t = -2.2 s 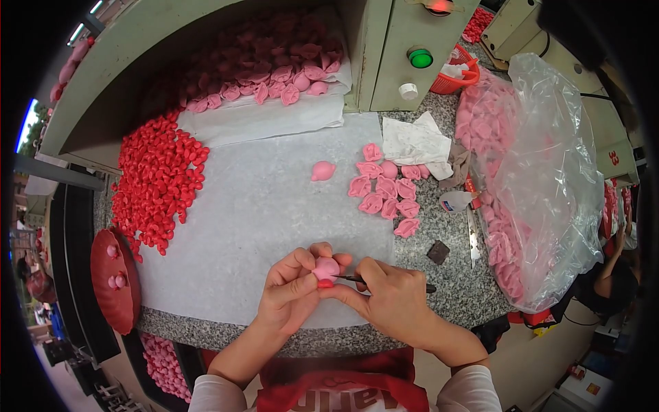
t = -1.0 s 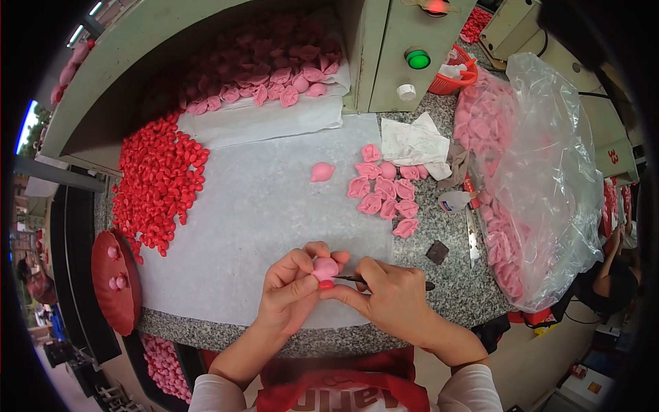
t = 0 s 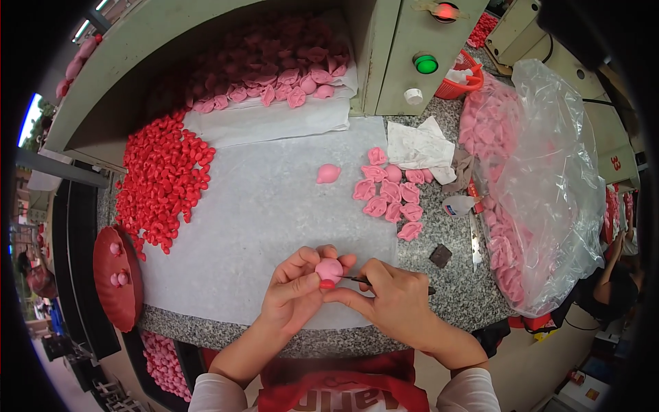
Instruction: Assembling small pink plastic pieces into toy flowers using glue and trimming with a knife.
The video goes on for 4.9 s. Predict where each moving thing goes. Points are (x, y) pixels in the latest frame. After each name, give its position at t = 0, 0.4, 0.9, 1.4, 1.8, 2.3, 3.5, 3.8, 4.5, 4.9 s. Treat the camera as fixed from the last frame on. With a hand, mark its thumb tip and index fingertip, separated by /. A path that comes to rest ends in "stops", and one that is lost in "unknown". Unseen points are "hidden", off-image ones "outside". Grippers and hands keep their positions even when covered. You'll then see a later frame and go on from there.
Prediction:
pink plastic toy with red cap: (328, 273) (330, 272) (329, 272) (332, 272) (334, 271) (320, 286) stops
right hand: (333, 297)/(370, 284) (337, 295)/(373, 286) (335, 294)/(371, 285) (334, 293)/(371, 285) (339, 293)/(375, 284) (329, 310)/(368, 295) (325, 311)/(365, 299) stops

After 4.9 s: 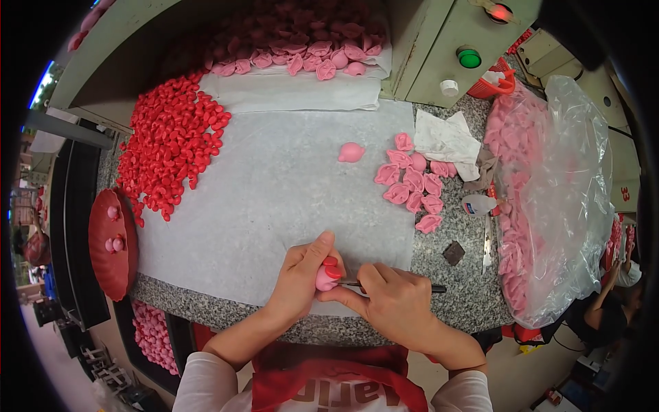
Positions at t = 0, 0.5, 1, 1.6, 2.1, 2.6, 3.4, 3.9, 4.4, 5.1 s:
pink plastic toy with red cap: (328, 274) (328, 275) (328, 275) (328, 275) (328, 274) (327, 275) (342, 253) (357, 241) (348, 231) (334, 217)
black-handled trimming knife: (392, 285) (392, 286) (392, 287) (391, 286) (392, 286) (391, 287) (497, 242) hidden hidden (486, 228)
left hand: (324, 230)/(335, 271) (324, 230)/(335, 271) (324, 231)/(334, 271) (325, 233)/(334, 269) (327, 233)/(334, 269) (325, 234)/(333, 269) (317, 231)/(347, 231) (342, 228)/(368, 225) (334, 208)/(351, 202) (311, 210)/(337, 195)
right hand: (331, 298)/(376, 290) (332, 298)/(376, 290) (331, 299)/(375, 290) (331, 299)/(375, 290) (331, 299)/(375, 289) (330, 298)/(374, 290) (482, 235)/(492, 220) (475, 265)/(488, 242) (487, 247)/(484, 237) (473, 254)/(482, 230)

